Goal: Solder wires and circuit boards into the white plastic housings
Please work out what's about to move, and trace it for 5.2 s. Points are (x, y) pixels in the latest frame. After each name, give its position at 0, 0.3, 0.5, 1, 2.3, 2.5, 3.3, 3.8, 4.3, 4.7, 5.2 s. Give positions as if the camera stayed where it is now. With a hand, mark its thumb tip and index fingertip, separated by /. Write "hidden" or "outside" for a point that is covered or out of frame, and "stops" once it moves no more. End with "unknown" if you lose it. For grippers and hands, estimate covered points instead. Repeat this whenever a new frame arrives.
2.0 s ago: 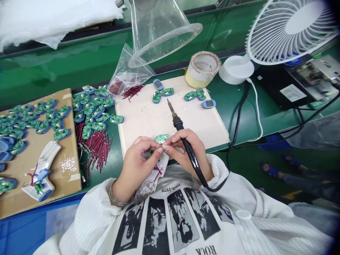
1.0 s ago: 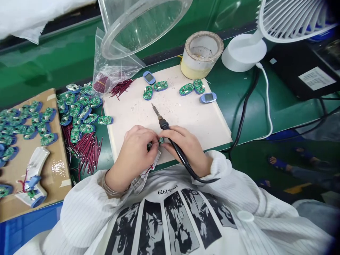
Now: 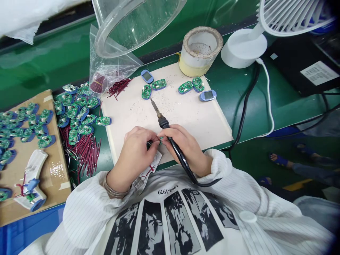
black soldering iron: (172, 140) (190, 138) (214, 144) (218, 162) (211, 165) (216, 163) (182, 137) (176, 138) (218, 142) (220, 156) (213, 155)
right hand: (165, 142)/(157, 137) (177, 138)/(172, 133) (198, 143)/(201, 130) (200, 160)/(197, 155) (195, 159)/(188, 156) (199, 158)/(193, 156) (172, 140)/(169, 138) (168, 140)/(164, 139) (201, 143)/(203, 127) (203, 152)/(200, 148) (196, 152)/(191, 148)

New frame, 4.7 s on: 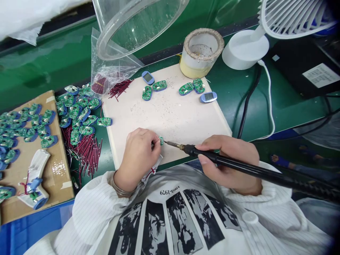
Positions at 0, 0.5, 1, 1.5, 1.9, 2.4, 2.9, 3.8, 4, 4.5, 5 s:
black soldering iron: (219, 159) (212, 158) (212, 158) (223, 158) (219, 158) (179, 142) (172, 140) (231, 152) (224, 158) (216, 158) (214, 158)
right hand: (203, 155)/(199, 151) (195, 155)/(190, 151) (194, 154)/(189, 152) (204, 154)/(199, 151) (200, 152)/(195, 150) (170, 143)/(165, 138) (165, 139)/(157, 139) (207, 146)/(211, 141) (200, 151)/(203, 150) (195, 153)/(195, 152) (194, 152)/(194, 150)

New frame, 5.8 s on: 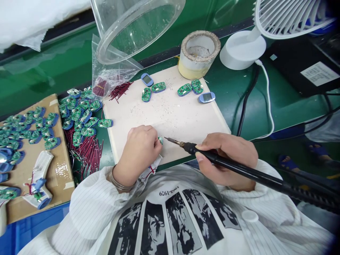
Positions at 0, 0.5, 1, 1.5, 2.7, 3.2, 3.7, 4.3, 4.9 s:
black soldering iron: (220, 160) (207, 149) (170, 145) (152, 138) (154, 139) (154, 134) (153, 131) (157, 136) (161, 139)
white plastic housing with wires: (151, 167) (150, 166) (144, 161) (125, 146) (128, 140) (128, 140) (127, 138) (123, 138) (129, 135)
green circuit board in blue shell: (160, 140) (158, 142) (152, 142) (140, 137) (139, 142) (135, 142) (141, 134) (141, 141) (145, 141)
left hand: (155, 140)/(155, 145) (156, 141)/(154, 144) (148, 170)/(133, 148) (130, 162)/(120, 145) (134, 152)/(138, 153) (134, 152)/(136, 152) (135, 152)/(136, 152) (132, 149)/(135, 150) (142, 148)/(144, 147)
right hand: (199, 153)/(200, 153) (190, 147)/(182, 141) (160, 147)/(154, 144) (144, 145)/(133, 137) (145, 146)/(137, 137) (139, 140)/(138, 133) (144, 139)/(142, 131) (146, 140)/(147, 134) (152, 141)/(150, 139)

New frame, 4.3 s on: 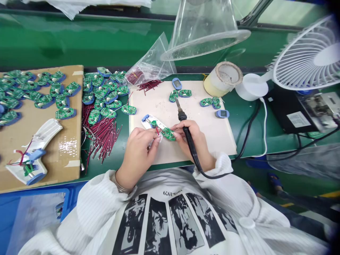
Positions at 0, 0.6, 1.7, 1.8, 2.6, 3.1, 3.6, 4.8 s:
black soldering iron: (187, 132) (187, 136) (183, 142) (187, 140) (185, 140) (184, 136) (208, 143) (213, 170)
left hand: (159, 139)/(160, 140) (166, 140)/(167, 140) stops
right hand: (174, 134)/(177, 128) (177, 136)/(176, 133) (176, 141)/(173, 140) (177, 140)/(176, 140) (174, 140)/(174, 139) (175, 140)/(174, 135) (196, 145)/(199, 132) (199, 163)/(204, 160)

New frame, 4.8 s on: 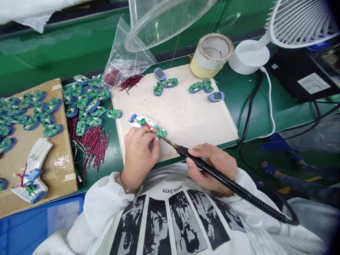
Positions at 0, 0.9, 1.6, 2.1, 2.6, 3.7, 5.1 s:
black soldering iron: (203, 166) hidden (203, 167) (204, 170) (207, 165) (178, 138) (200, 172)

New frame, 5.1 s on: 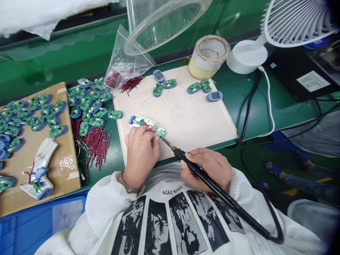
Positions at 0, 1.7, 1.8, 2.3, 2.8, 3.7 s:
black soldering iron: (197, 169) hidden hidden hidden (198, 139) (253, 142)
white plastic housing with wires: (142, 123) (95, 143) (37, 153) (22, 145) stops
green circuit board in blue shell: (160, 132) (101, 151) (37, 152) (32, 140) stops
white plastic housing with wires: (39, 169) (39, 169) (39, 169) (39, 169) (52, 170) (157, 139)
left hand: (156, 137)/(158, 139) (72, 179)/(51, 161) (11, 188)/outside outside (38, 188)/(21, 163) (142, 138)/(146, 120)

